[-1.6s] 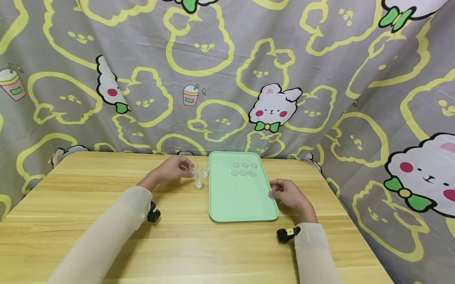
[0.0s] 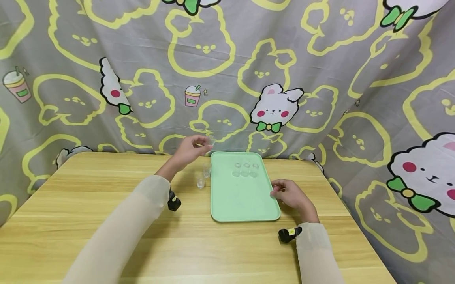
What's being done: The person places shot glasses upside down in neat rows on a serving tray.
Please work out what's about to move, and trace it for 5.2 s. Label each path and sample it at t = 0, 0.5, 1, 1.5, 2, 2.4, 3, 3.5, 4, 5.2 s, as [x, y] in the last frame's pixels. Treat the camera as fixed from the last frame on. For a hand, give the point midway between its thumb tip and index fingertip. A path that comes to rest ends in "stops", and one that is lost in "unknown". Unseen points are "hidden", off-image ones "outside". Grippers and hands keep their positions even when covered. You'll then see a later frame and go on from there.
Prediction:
clear shot glass: [210, 142] [230, 143] [244, 149] [253, 159] [257, 171] [256, 178] stops
left hand: [211, 144] [230, 145] [245, 150] [259, 158] [263, 171] [261, 176] [260, 177] [260, 175] [260, 174] [251, 161]

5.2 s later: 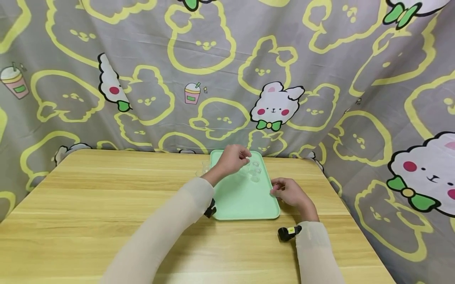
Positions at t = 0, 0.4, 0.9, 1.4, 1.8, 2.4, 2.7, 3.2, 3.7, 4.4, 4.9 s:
clear shot glass: [200, 179] [200, 179] [200, 179] [200, 179] [200, 179] [200, 179] [200, 178] [200, 179] [200, 178] [202, 170] [208, 161]
left hand: [251, 160] [233, 151] [212, 152] [195, 161] [192, 170] [196, 179] [198, 181] [201, 183] [201, 183] [202, 175] [209, 164]

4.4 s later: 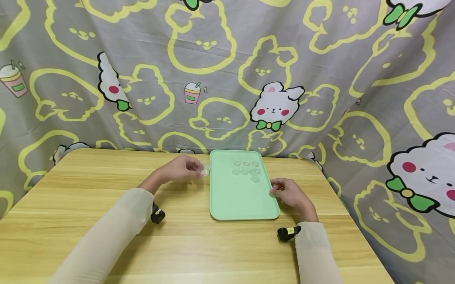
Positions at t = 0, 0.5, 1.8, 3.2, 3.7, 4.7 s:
clear shot glass: [202, 170] [207, 161] [233, 149] [243, 159] [245, 166] [248, 174]
left hand: [202, 175] [209, 164] [230, 151] [249, 158] [251, 164] [253, 173]

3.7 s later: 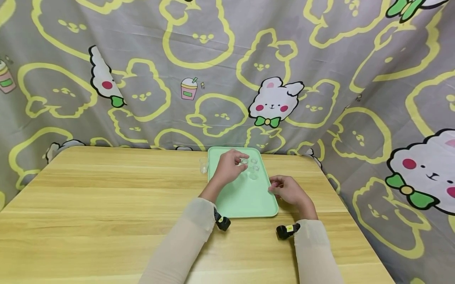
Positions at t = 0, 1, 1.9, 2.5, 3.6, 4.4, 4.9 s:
left hand: [249, 162] [251, 171] [249, 170] [247, 165] [213, 153] [208, 159] [208, 162]

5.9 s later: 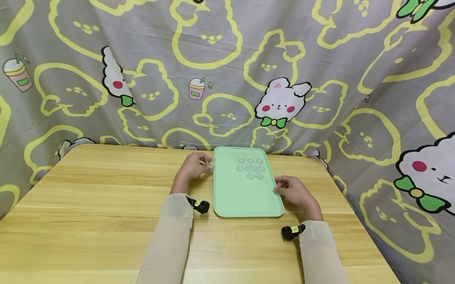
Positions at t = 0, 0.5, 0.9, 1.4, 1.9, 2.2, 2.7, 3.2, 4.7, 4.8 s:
clear shot glass: [210, 163] [211, 156] [216, 152] [223, 153] [228, 155] [231, 157] [234, 159] [238, 165] [241, 172] [241, 172]
left hand: [212, 166] [213, 158] [218, 155] [225, 156] [230, 159] [234, 160] [237, 160] [243, 164] [243, 171] [243, 171]

